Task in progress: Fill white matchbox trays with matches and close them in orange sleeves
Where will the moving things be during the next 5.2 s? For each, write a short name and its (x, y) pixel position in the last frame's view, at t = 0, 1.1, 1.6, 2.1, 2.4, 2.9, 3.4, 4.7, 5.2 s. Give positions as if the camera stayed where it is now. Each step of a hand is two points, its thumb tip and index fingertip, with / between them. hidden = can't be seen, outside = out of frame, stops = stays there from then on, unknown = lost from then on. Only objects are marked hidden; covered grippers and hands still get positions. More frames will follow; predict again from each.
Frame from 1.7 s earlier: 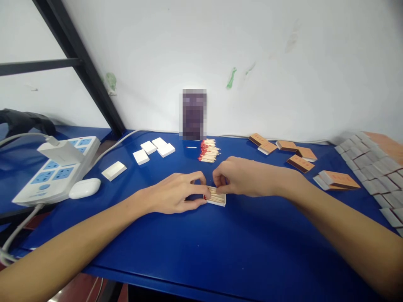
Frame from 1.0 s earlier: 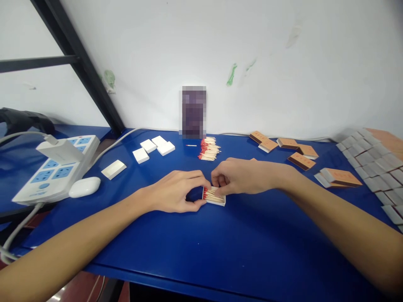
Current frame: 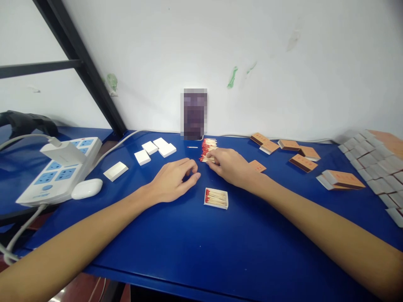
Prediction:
left hand: (199, 175)/(194, 177) (198, 176)/(201, 168) (198, 177)/(205, 169) (199, 178)/(204, 169) (198, 177)/(202, 168) (199, 177)/(203, 170) (199, 177)/(202, 166) (199, 178)/(201, 170) (199, 177)/(204, 169)
right hand: (208, 161)/(209, 163) (213, 168)/(210, 168) (216, 169)/(216, 169) (215, 170)/(216, 170) (213, 171)/(214, 170) (213, 172)/(214, 174) stops

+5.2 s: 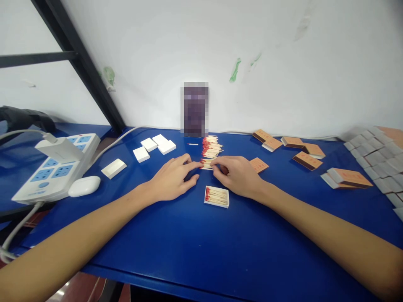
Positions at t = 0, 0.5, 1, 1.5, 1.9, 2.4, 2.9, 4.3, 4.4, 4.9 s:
right hand: (215, 168)/(212, 171) (216, 167)/(210, 167) (215, 167)/(209, 167) (216, 167)/(209, 167) (215, 168)/(208, 168) (216, 166)/(210, 165) (215, 166)/(208, 164) (215, 168)/(207, 167) (215, 167)/(207, 166) (214, 166)/(206, 162)

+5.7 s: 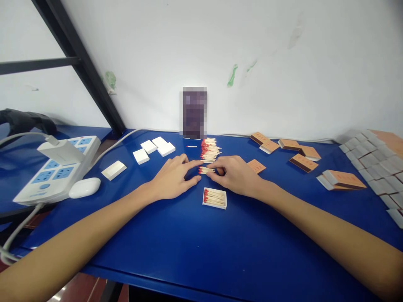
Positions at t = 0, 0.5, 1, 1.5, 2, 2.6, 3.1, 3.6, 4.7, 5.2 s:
small bunch of red-tipped matches: (206, 170) (207, 175) (208, 173) (210, 176) (212, 196) (212, 197) hidden hidden hidden hidden
left hand: (201, 176)/(204, 162) (206, 175)/(202, 176) (202, 175)/(197, 176) (207, 180)/(199, 179) (210, 202)/(206, 199) (209, 208)/(210, 193) (208, 207)/(216, 199) (207, 203)/(218, 200) (206, 205)/(205, 186) (192, 171)/(198, 160)
right hand: (209, 173)/(208, 174) (209, 176)/(210, 182) (210, 177)/(212, 178) (215, 181)/(223, 186) (215, 203)/(232, 210) (220, 197)/(221, 203) (224, 197)/(228, 200) (223, 199)/(227, 196) (212, 163)/(209, 165) (211, 164)/(209, 166)

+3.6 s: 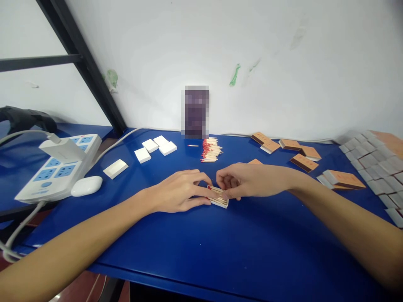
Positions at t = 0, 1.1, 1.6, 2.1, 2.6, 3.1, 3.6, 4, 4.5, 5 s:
left hand: (209, 202)/(220, 198) (209, 204)/(207, 185) (194, 170)/(200, 159) stops
right hand: (225, 197)/(229, 195) (214, 163)/(211, 165) (213, 163)/(211, 165) (212, 163)/(208, 161) (212, 164)/(208, 159) (213, 163)/(208, 161) (213, 164)/(208, 162) (213, 164)/(208, 163) (214, 162)/(207, 162) (212, 160)/(212, 163)

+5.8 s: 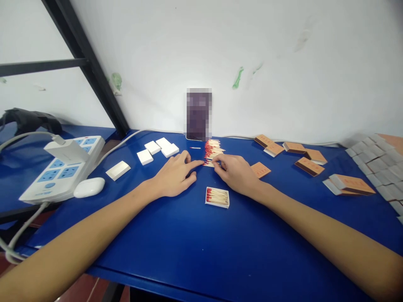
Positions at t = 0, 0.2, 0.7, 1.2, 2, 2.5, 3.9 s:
small bunch of red-tipped matches: (209, 164) (209, 165) (209, 165) (209, 165) (210, 166) (210, 167) (218, 196)
left hand: (196, 172)/(205, 162) (196, 172)/(205, 163) (196, 172)/(205, 163) (202, 166)/(207, 161) (202, 163)/(206, 163) (208, 168)/(209, 167) (214, 193)/(213, 186)
right hand: (216, 164)/(213, 167) (216, 164)/(211, 165) (216, 164)/(213, 168) (215, 164)/(213, 169) (213, 165)/(213, 169) (214, 169)/(213, 173) (225, 197)/(234, 204)

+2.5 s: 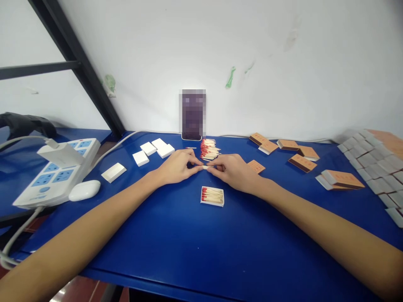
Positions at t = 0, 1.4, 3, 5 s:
white matchbox tray with matches: (212, 196) (214, 196) (210, 179) hidden
small bunch of red-tipped matches: (205, 167) (212, 195) hidden hidden
orange matchbox sleeve: (255, 167) (255, 167) hidden (349, 173)
left hand: (203, 168)/(205, 167) (209, 192)/(208, 186) (209, 186)/(201, 177) (218, 184)/(209, 186)
right hand: (209, 169)/(208, 172) (219, 196)/(228, 203) unknown

